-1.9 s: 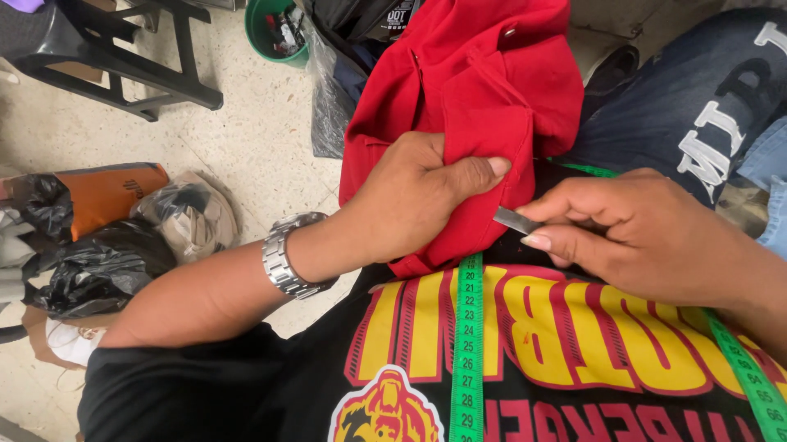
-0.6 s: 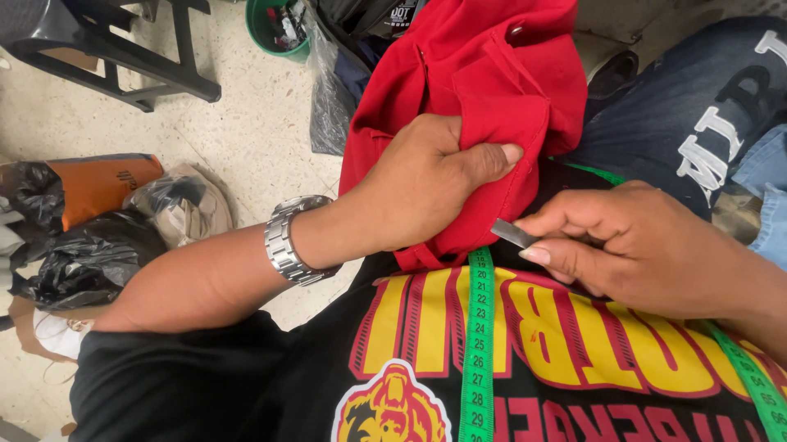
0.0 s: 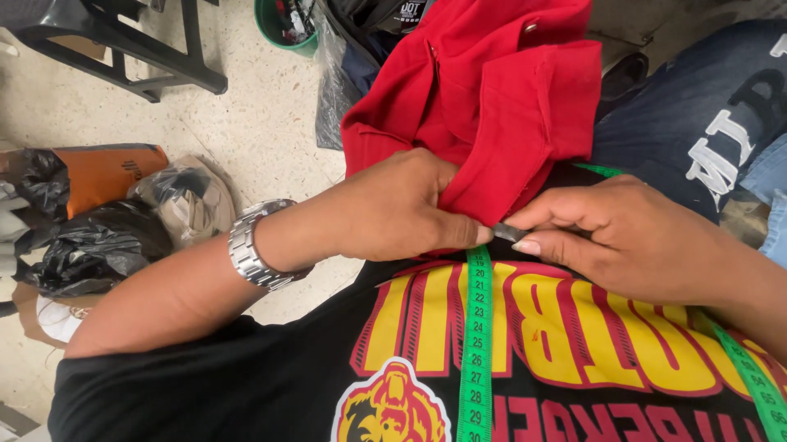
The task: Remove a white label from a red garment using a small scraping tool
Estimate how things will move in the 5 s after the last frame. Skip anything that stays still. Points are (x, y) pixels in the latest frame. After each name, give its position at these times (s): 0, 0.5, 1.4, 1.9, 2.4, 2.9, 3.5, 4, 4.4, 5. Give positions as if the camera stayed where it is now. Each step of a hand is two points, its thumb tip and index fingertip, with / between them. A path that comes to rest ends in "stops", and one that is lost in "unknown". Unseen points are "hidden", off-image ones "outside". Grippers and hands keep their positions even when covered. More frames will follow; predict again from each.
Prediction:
red garment: (473, 110) (479, 111) (478, 106) (499, 81) (484, 75) (467, 79) (466, 84) (480, 92) stops
small metal scraping blade: (510, 233) (518, 226) (577, 176) (516, 145) (485, 185) (483, 187) (559, 87) (550, 131) (565, 128) (592, 124)
left hand: (487, 238)/(446, 233) (518, 190)/(471, 216) (465, 262)/(488, 237) (474, 211)/(486, 139) (459, 220)/(488, 125) (454, 232)/(486, 142) (450, 238)/(485, 142) (462, 248)/(495, 154) (463, 248)/(496, 158) (394, 221)/(430, 141)
right hand: (526, 246)/(499, 235) (531, 238)/(515, 229) (610, 199)/(600, 176) (557, 154)/(546, 168) (513, 201)/(500, 200) (510, 214)/(522, 220) (579, 121)/(583, 103) (561, 160)/(593, 191) (584, 122)/(606, 152) (613, 137)/(609, 124)

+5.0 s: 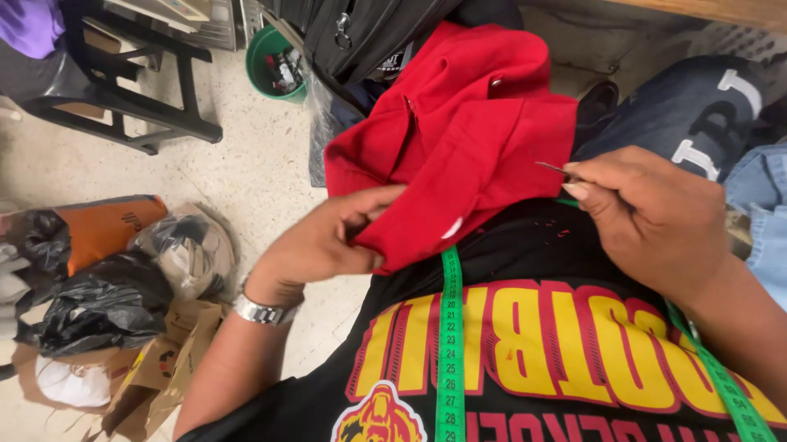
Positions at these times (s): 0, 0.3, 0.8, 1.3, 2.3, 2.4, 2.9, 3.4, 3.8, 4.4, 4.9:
red garment: (453, 141) (447, 136) (458, 140) (460, 145) (468, 151) (467, 148) (468, 148) (468, 151) (472, 143) (463, 157) (484, 155)
small metal scraping blade: (556, 169) (524, 188) (496, 199) (495, 227) (633, 151) (602, 171) (509, 202) (539, 152) (588, 183) (629, 164) (661, 148)
left hand: (383, 267)/(411, 190) (435, 244)/(413, 235) (476, 261)/(471, 234) (481, 280)/(492, 242) (467, 291)/(487, 242) (468, 288)/(488, 240) (460, 291)/(494, 231) (456, 290)/(486, 245) (456, 286)/(489, 236) (442, 299)/(444, 276) (364, 273)/(369, 255)
right hand: (576, 181)/(571, 168) (540, 198)/(536, 185) (517, 211)/(526, 213) (523, 239)/(534, 252) (644, 170)/(629, 208) (617, 187)/(611, 194) (524, 222)/(551, 234) (554, 172)/(576, 188) (593, 196)/(573, 220) (541, 109)/(519, 115) (637, 200)/(638, 164)

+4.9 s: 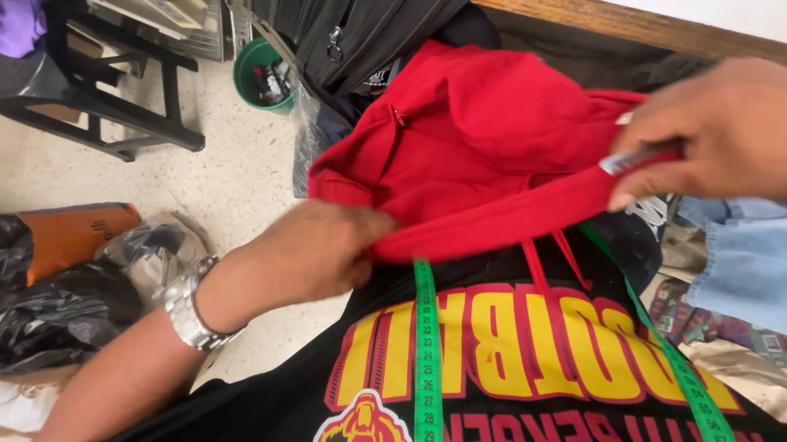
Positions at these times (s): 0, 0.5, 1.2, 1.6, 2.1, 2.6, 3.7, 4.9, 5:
red garment: (473, 160) (471, 135) (467, 131) (450, 130) (441, 125) (446, 125) (451, 127) (462, 119) (463, 119)
small metal scraping blade: (630, 157) (565, 218) (610, 190) (499, 171) (454, 143) (456, 160) (486, 118) (537, 121) (506, 143)
left hand: (358, 270)/(364, 252) (334, 129)/(345, 115) (444, 151)/(446, 147) (398, 135)/(409, 131) (444, 163)/(433, 180) (435, 172)/(448, 175) (449, 151)/(456, 154) (473, 139)/(489, 120) (471, 142)/(489, 122)
right hand: (610, 203)/(610, 171) (580, 222)/(593, 219) (577, 190)/(575, 179) (497, 172)/(492, 155) (473, 155)/(469, 140) (473, 179)/(493, 190) (499, 138)/(509, 141) (549, 146)/(554, 145) (521, 162)/(527, 163)

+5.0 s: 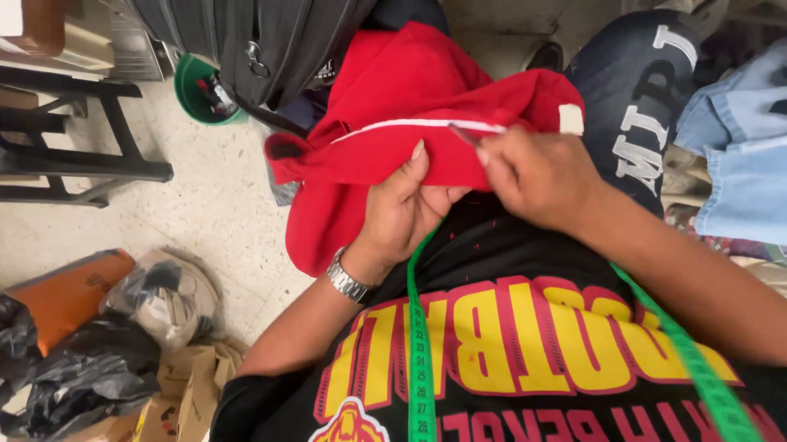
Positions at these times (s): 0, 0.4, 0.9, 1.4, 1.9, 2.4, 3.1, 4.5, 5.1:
small metal scraping blade: (467, 138) (495, 103) (537, 143) (524, 157) (514, 169) (531, 154) (466, 156) (594, 171) (510, 176)
left hand: (426, 153)/(440, 126) (393, 153)/(430, 126) (389, 162)/(418, 137) (369, 159)/(403, 145) (462, 131)/(452, 128) (354, 145)/(385, 119) (434, 187)/(436, 209) (413, 182)/(411, 208) (435, 145)/(426, 136)
right hand: (488, 156)/(494, 154) (514, 131)/(521, 128) (497, 148)/(501, 128) (525, 111)/(528, 133) (489, 180)/(487, 166) (533, 124)/(546, 138) (477, 163)/(505, 183) (557, 164)/(548, 169) (503, 188)/(493, 157)

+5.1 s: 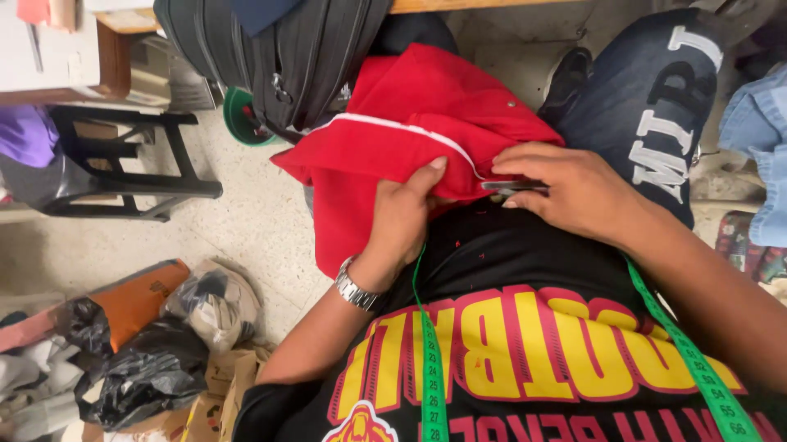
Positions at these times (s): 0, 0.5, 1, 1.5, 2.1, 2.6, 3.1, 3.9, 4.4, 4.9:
red garment: (412, 141) (409, 138) (409, 148) (411, 151) (405, 157) (414, 151) (400, 148) (487, 147) hidden (634, 167)
small metal scraping blade: (512, 187) (507, 220) (516, 185) (538, 179) (569, 170) outside hidden hidden hidden hidden
left hand: (439, 160)/(433, 151) (372, 147)/(414, 147) (392, 169)/(420, 145) (398, 175)/(424, 150) (402, 185)/(429, 161) (380, 165)/(415, 150) (426, 205)/(430, 201) (196, 121)/(205, 92) unknown
right hand: (506, 199)/(493, 169) (527, 190)/(540, 198) (479, 190)/(493, 187) (498, 190)/(499, 164) (509, 181)/(501, 164) outside (695, 15)/(702, 4) unknown

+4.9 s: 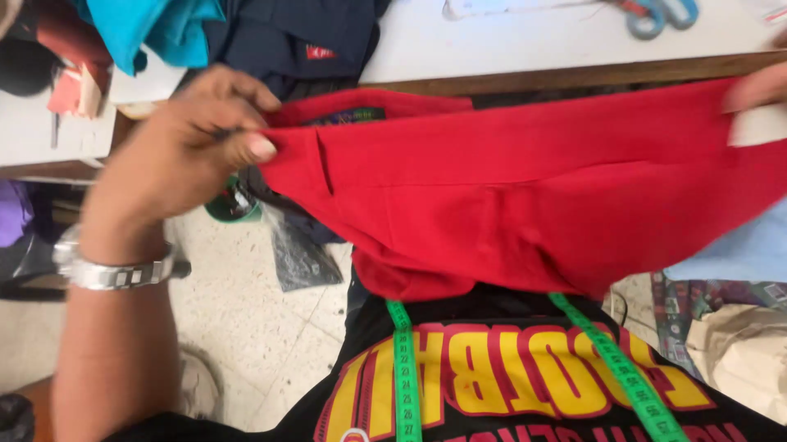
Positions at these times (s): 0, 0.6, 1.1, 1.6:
red garment: (504, 190) (464, 189) (460, 187) (447, 183)
left hand: (278, 148)/(268, 151) (379, 235)/(388, 232) (361, 234)/(372, 224) (369, 222)/(378, 199)
right hand: (681, 106)/(713, 70) (481, 223)/(486, 183) (451, 207)/(447, 194) (414, 211)/(405, 213)

